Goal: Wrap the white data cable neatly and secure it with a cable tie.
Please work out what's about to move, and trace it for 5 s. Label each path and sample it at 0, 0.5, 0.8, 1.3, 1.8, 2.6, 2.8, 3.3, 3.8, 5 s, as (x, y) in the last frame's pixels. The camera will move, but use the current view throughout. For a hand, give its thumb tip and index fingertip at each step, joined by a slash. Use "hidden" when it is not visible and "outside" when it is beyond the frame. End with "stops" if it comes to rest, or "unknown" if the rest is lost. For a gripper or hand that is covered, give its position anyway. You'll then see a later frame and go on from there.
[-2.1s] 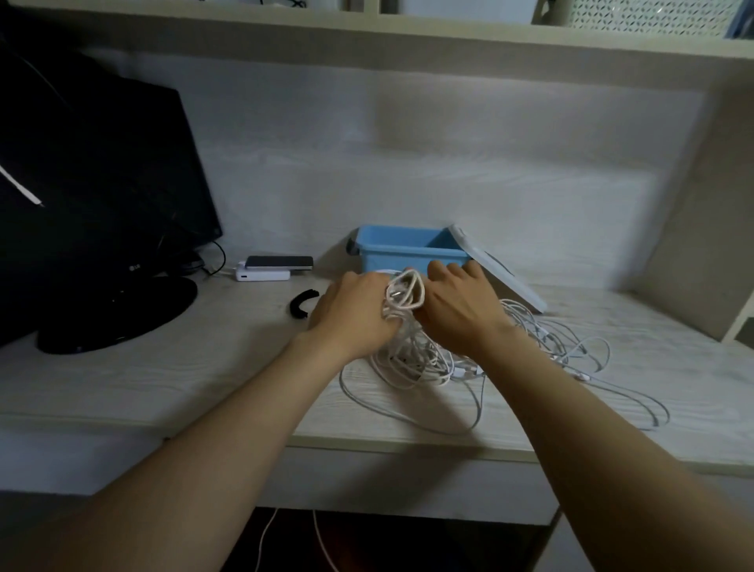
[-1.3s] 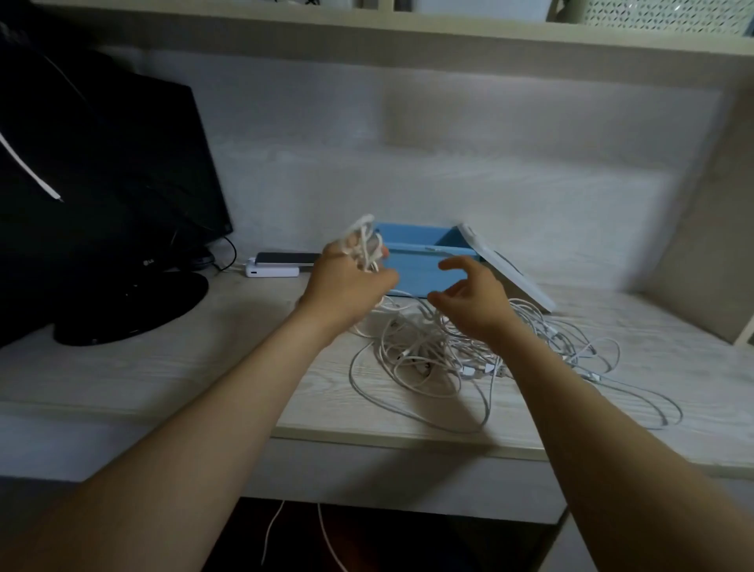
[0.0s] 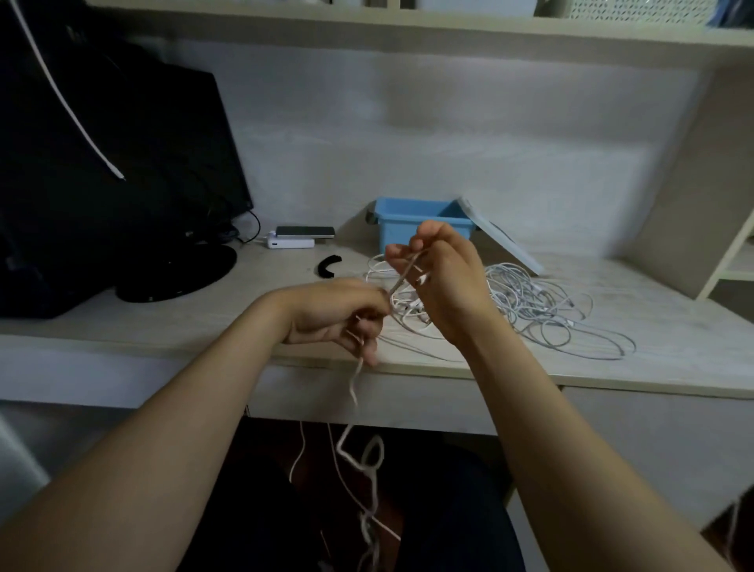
white data cable: (359, 372) (355, 345) (397, 331) (409, 328) (393, 289) (389, 311) (379, 295) (376, 289) (360, 291) (399, 312)
left hand: (388, 309)/(380, 317) (392, 245)/(386, 229) (373, 248)/(396, 221) (355, 280)/(369, 294) (379, 292)/(366, 297) (384, 285)/(401, 284) (352, 266)/(373, 255) (344, 245)/(355, 247) (327, 232)/(329, 231) (411, 297)/(414, 320)
right hand: (427, 259)/(412, 237) (406, 275)/(387, 279) (394, 289)/(374, 307) (401, 287)/(389, 318) (411, 272)/(416, 287) (379, 320)/(380, 326) (383, 302)/(372, 312) (387, 276)/(383, 288) (362, 289)/(351, 294) (418, 287)/(404, 290)

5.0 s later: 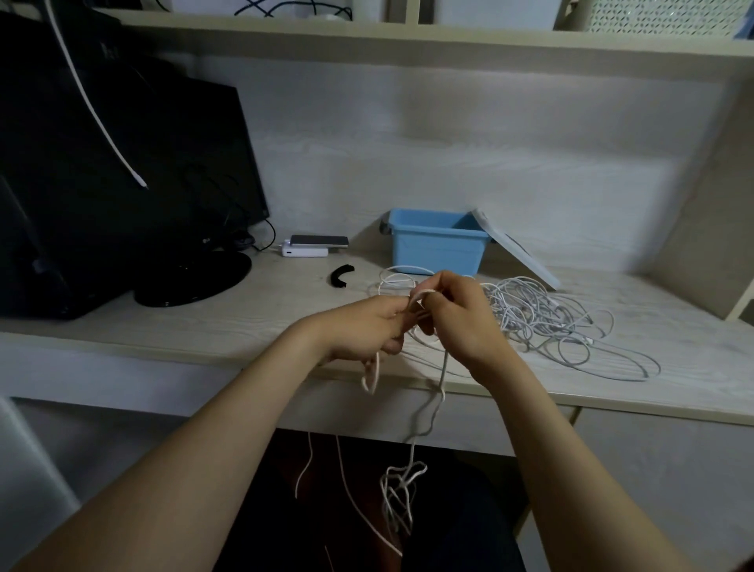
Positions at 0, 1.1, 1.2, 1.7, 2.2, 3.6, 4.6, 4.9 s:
white data cable: (410, 324) (392, 317) (391, 318) (390, 312) (369, 322) (384, 347) (399, 332) (398, 332)
left hand: (422, 309)/(425, 333) (407, 278)/(408, 299) (402, 280)/(411, 302) (393, 263)/(403, 291) (342, 227)/(351, 249) (420, 346)/(399, 370) (403, 277)/(404, 300) (395, 276)/(401, 297)
right hand: (430, 299)/(415, 302) (417, 300)/(396, 345) (414, 295)/(398, 350) (398, 328)/(405, 359) (382, 343)/(388, 396) (401, 310)/(396, 312) (421, 318)/(408, 321) (425, 309)/(412, 324)

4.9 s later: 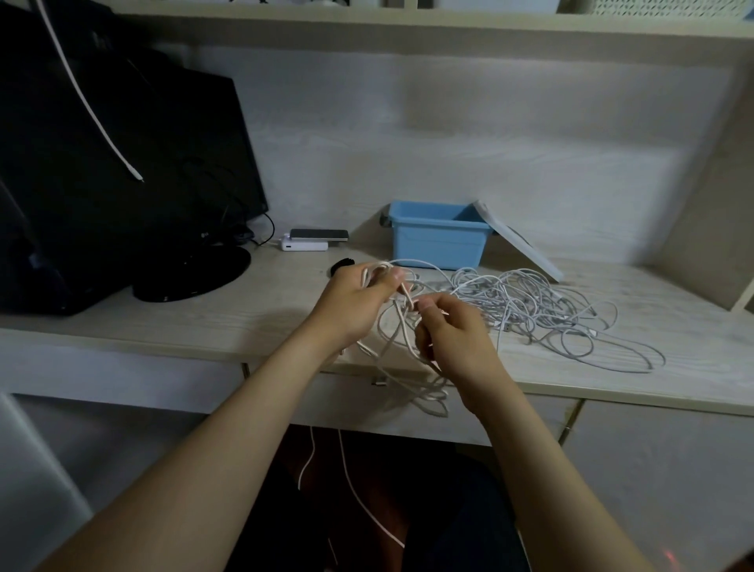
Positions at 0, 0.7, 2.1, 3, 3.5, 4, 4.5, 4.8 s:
white data cable: (398, 324) (377, 319) (354, 333) (361, 331) (364, 336) (360, 336) (360, 307) (356, 311)
left hand: (395, 267)/(401, 290) (377, 259)/(382, 281) (340, 274)/(339, 301) (382, 279)/(383, 302) (350, 296)/(351, 309) (333, 278)/(340, 293) (365, 253)/(374, 275) (377, 286)/(374, 309)
right hand: (426, 301)/(413, 316) (414, 297)/(409, 306) (426, 312)/(428, 317) (392, 287)/(404, 341) (422, 281)/(403, 304) (413, 276)/(431, 299) (392, 313)/(387, 333) (412, 292)/(405, 314)

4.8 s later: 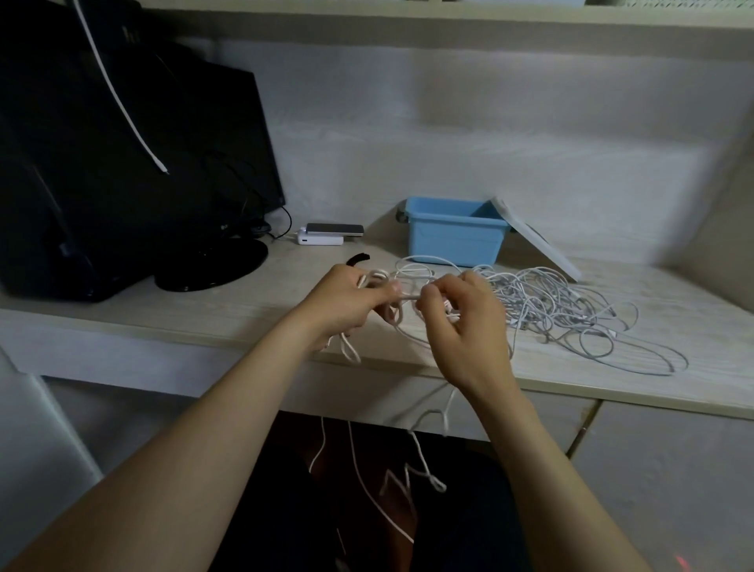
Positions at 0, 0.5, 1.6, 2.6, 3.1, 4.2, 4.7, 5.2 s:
white data cable: (375, 304) (377, 308) (369, 304) (371, 297) (378, 326) (389, 338) (404, 325) (385, 317)
left hand: (395, 280)/(392, 303) (414, 281)/(403, 302) (390, 252)/(397, 277) (411, 267)/(388, 270) (435, 297)/(427, 309) (407, 343)/(420, 360) (442, 337)/(419, 343) (435, 284)/(418, 319)
right hand: (432, 287)/(423, 308) (406, 312)/(410, 278) (396, 320)/(381, 291) (406, 304)/(420, 326) (416, 287)/(404, 279) (421, 280)/(432, 302) (443, 267)/(429, 311) (450, 281)/(442, 292)

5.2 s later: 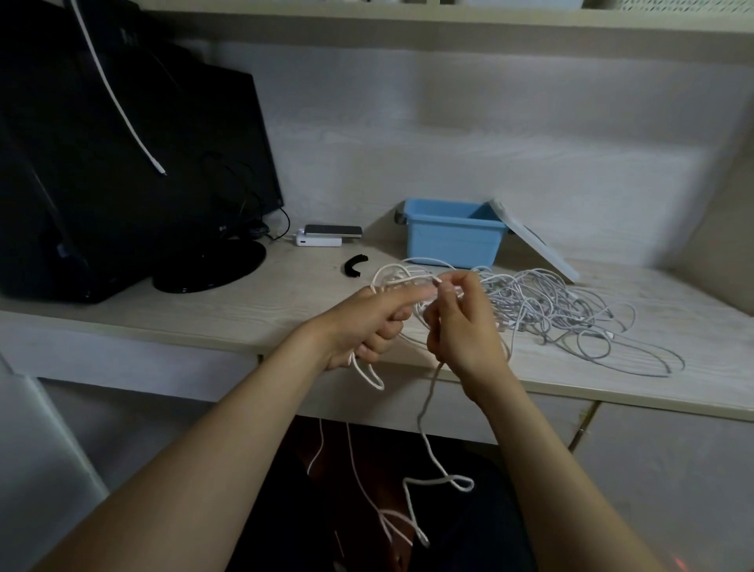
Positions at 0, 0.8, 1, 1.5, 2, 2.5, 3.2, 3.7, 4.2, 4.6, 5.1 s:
white data cable: (383, 318) (361, 295) (357, 292) (349, 280) (388, 334) (398, 322) (388, 324) (394, 312) (392, 299) (381, 295) (380, 298)
left hand: (433, 286)/(416, 321) (359, 236)/(377, 272) (354, 229)/(368, 263) (368, 229)/(362, 253) (415, 233)/(449, 298) (443, 345)/(458, 316) (446, 295)/(425, 324) (432, 267)/(434, 320) (409, 246)/(430, 284) (384, 240)/(403, 278) (370, 227)/(389, 274)
right hand: (448, 283)/(440, 293) (408, 306)/(399, 319) (403, 310)/(412, 342) (363, 359)/(365, 392) (405, 300)/(410, 280) (431, 289)/(419, 291) (436, 296)/(438, 309) (422, 315)/(439, 305) (420, 294)/(420, 309) (427, 294)/(409, 326) (417, 319)/(416, 352)

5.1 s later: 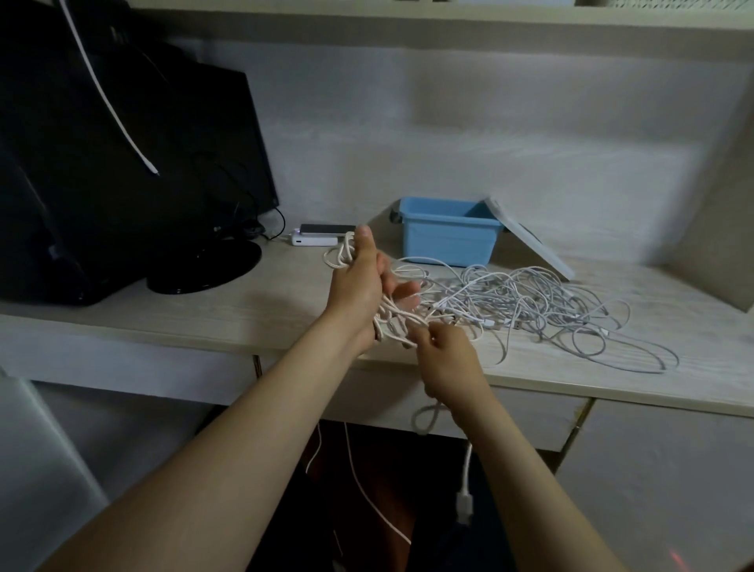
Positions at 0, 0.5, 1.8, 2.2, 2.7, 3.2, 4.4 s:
white data cable: (375, 297) (355, 297) (385, 352) (391, 323) (392, 322) (384, 326) (395, 303)
left hand: (364, 226)/(383, 273) (381, 231)/(378, 278) (391, 368)/(402, 375) (382, 335)/(388, 334) (385, 341)/(389, 340) (384, 344)/(404, 337) (405, 311)/(418, 314)
right hand: (412, 318)/(411, 351) (382, 376)/(386, 407) (401, 289)/(451, 333) (440, 285)/(427, 295) (430, 280)/(432, 307) (446, 275)/(435, 294) (406, 273)/(394, 251)

